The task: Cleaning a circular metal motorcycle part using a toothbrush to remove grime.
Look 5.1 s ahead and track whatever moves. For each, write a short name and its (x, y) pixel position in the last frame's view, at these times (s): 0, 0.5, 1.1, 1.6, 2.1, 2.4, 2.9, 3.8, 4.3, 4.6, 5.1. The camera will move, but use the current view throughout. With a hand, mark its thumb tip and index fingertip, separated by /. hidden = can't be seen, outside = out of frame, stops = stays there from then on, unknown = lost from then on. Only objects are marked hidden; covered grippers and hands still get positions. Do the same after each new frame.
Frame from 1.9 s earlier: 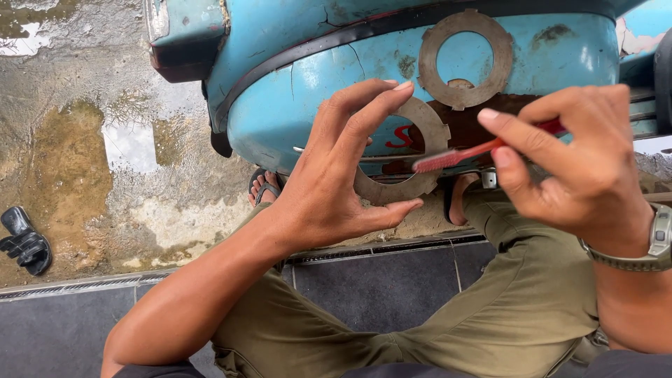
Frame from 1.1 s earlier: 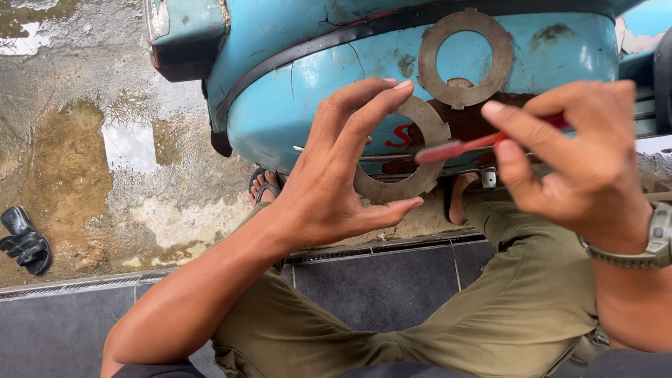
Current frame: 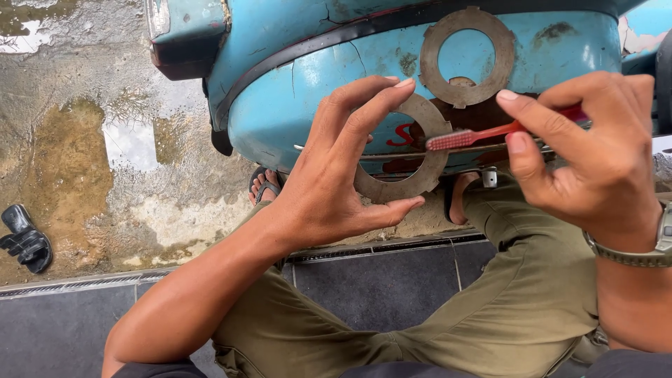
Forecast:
red toothbrush: (502, 129) (501, 133) (504, 127) (498, 136) (490, 146) (493, 142) (488, 149) (494, 142) (487, 151) (481, 155) (499, 133)
right hand: (514, 129)/(506, 97) (515, 132)/(506, 98) (521, 124)/(543, 113) (514, 134)/(537, 122) (503, 144)/(525, 130) (511, 140)/(531, 126) (500, 147)/(521, 132) (510, 139)/(531, 124) (501, 147)/(519, 132) (496, 149)/(511, 138) (518, 132)/(534, 118)

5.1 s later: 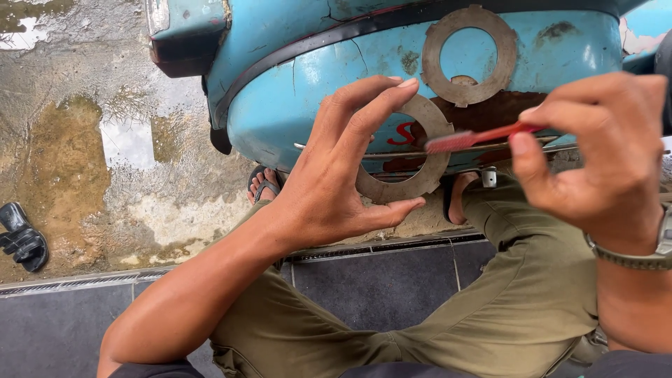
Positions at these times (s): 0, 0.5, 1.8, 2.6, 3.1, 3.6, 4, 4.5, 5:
red toothbrush: (500, 132) (498, 132) (502, 126) (513, 123) (502, 137) (506, 138) (508, 143) (506, 148) (505, 149)
right hand: (520, 131)/(536, 117) (516, 127)/(528, 117) (516, 127)/(532, 115) (526, 127)/(539, 112) (518, 137)/(530, 130) (523, 134)/(535, 128) (522, 141)/(534, 130) (520, 144)/(530, 134) (517, 146)/(528, 135)

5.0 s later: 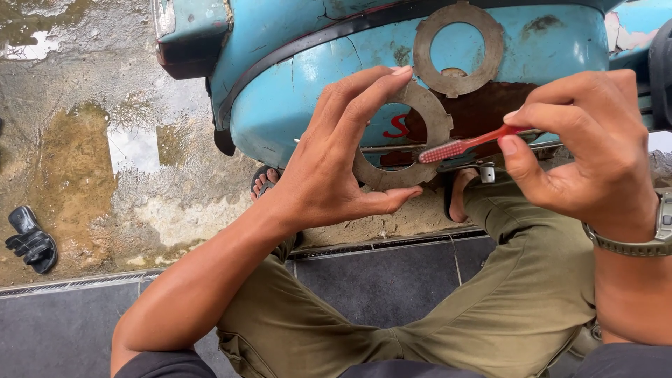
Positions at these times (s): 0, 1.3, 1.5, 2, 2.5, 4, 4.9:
red toothbrush: (494, 134) (498, 129) (497, 129) (493, 133) (494, 132) (490, 133) (482, 142)
right hand: (504, 131)/(515, 120) (513, 126)/(524, 115) (512, 125)/(523, 115) (504, 128)/(515, 118) (507, 126)/(519, 116) (501, 127)/(512, 116) (495, 138)/(502, 127)

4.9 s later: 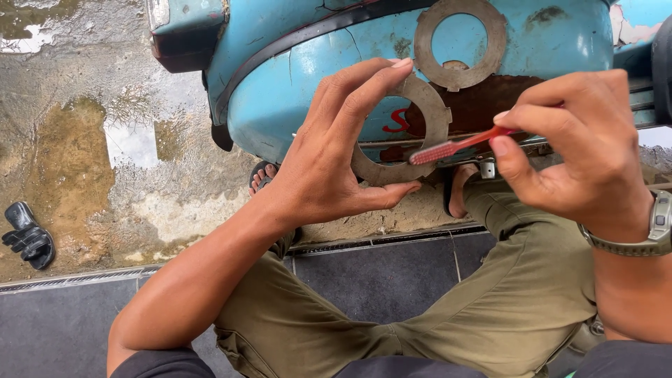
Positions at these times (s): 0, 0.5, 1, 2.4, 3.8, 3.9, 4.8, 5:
red toothbrush: (484, 136) (498, 121) (483, 140) (504, 117) (489, 133) (495, 126) (487, 135) (509, 110)
right hand: (497, 132)/(505, 121) (515, 118)/(522, 104) (495, 134)/(505, 123) (522, 114)/(529, 98) (502, 127)/(509, 117) (509, 121)/(520, 110) (500, 129)/(507, 119) (529, 107)/(538, 92)

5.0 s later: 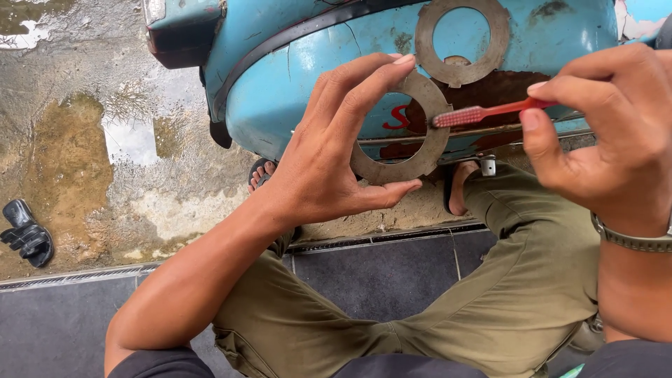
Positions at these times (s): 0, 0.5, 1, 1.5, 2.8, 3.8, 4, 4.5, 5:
flat metal clutch ring with tabs: (399, 127) (401, 127) (399, 128) (411, 122) (410, 133) (383, 70) (384, 69) (395, 92) (405, 94)
red toothbrush: (511, 107) (488, 133) (511, 105) (493, 126) (525, 120) (504, 84) (485, 103) (471, 107) (479, 101)
left hand: (422, 180)/(405, 67) (422, 177)/(408, 67) (422, 180)/(406, 68) (432, 177)/(416, 60) (434, 226)/(382, 25) (328, 53)/outside (320, 43)/outside (326, 64)/(435, 19) (351, 56)/(455, 20)
right hand: (532, 104)/(542, 88) (501, 128)/(508, 118) (530, 103)/(540, 84) (507, 120)/(513, 108) (538, 117)/(538, 96) (514, 83)/(508, 71) (501, 104)/(497, 89) (483, 109)/(480, 91) (499, 94)/(494, 83)

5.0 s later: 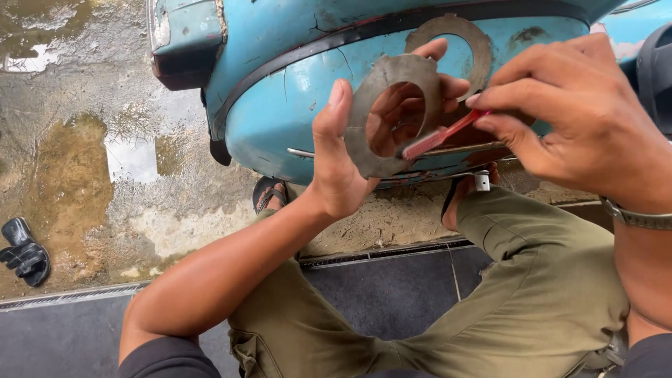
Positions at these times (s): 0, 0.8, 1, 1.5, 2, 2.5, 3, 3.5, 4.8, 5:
flat metal clutch ring with tabs: (393, 117) (385, 114) (375, 117) (390, 104) (376, 109) (367, 109) (370, 111) (374, 114) (370, 121) (372, 122)
red toothbrush: (465, 122) (456, 128) (461, 112) (459, 125) (470, 107) (459, 96) (464, 102) (472, 108) (474, 105) (465, 119)
left hand: (340, 83)/(438, 49) (331, 78)/(426, 49) (319, 79)/(417, 50) (334, 64)/(439, 36) (320, 73)/(418, 47) (311, 74)/(409, 49) (313, 75)/(413, 54) (319, 76)/(419, 57) (318, 80)/(416, 67) (321, 79)/(417, 69)
right hand: (484, 115)/(478, 105) (467, 124)/(464, 122) (472, 101)/(474, 97) (472, 109)/(466, 117) (476, 94)/(475, 97) (451, 111)/(449, 112) (474, 85)/(468, 84) (478, 98)/(474, 89) (481, 95)/(479, 86) (466, 115)/(467, 107)

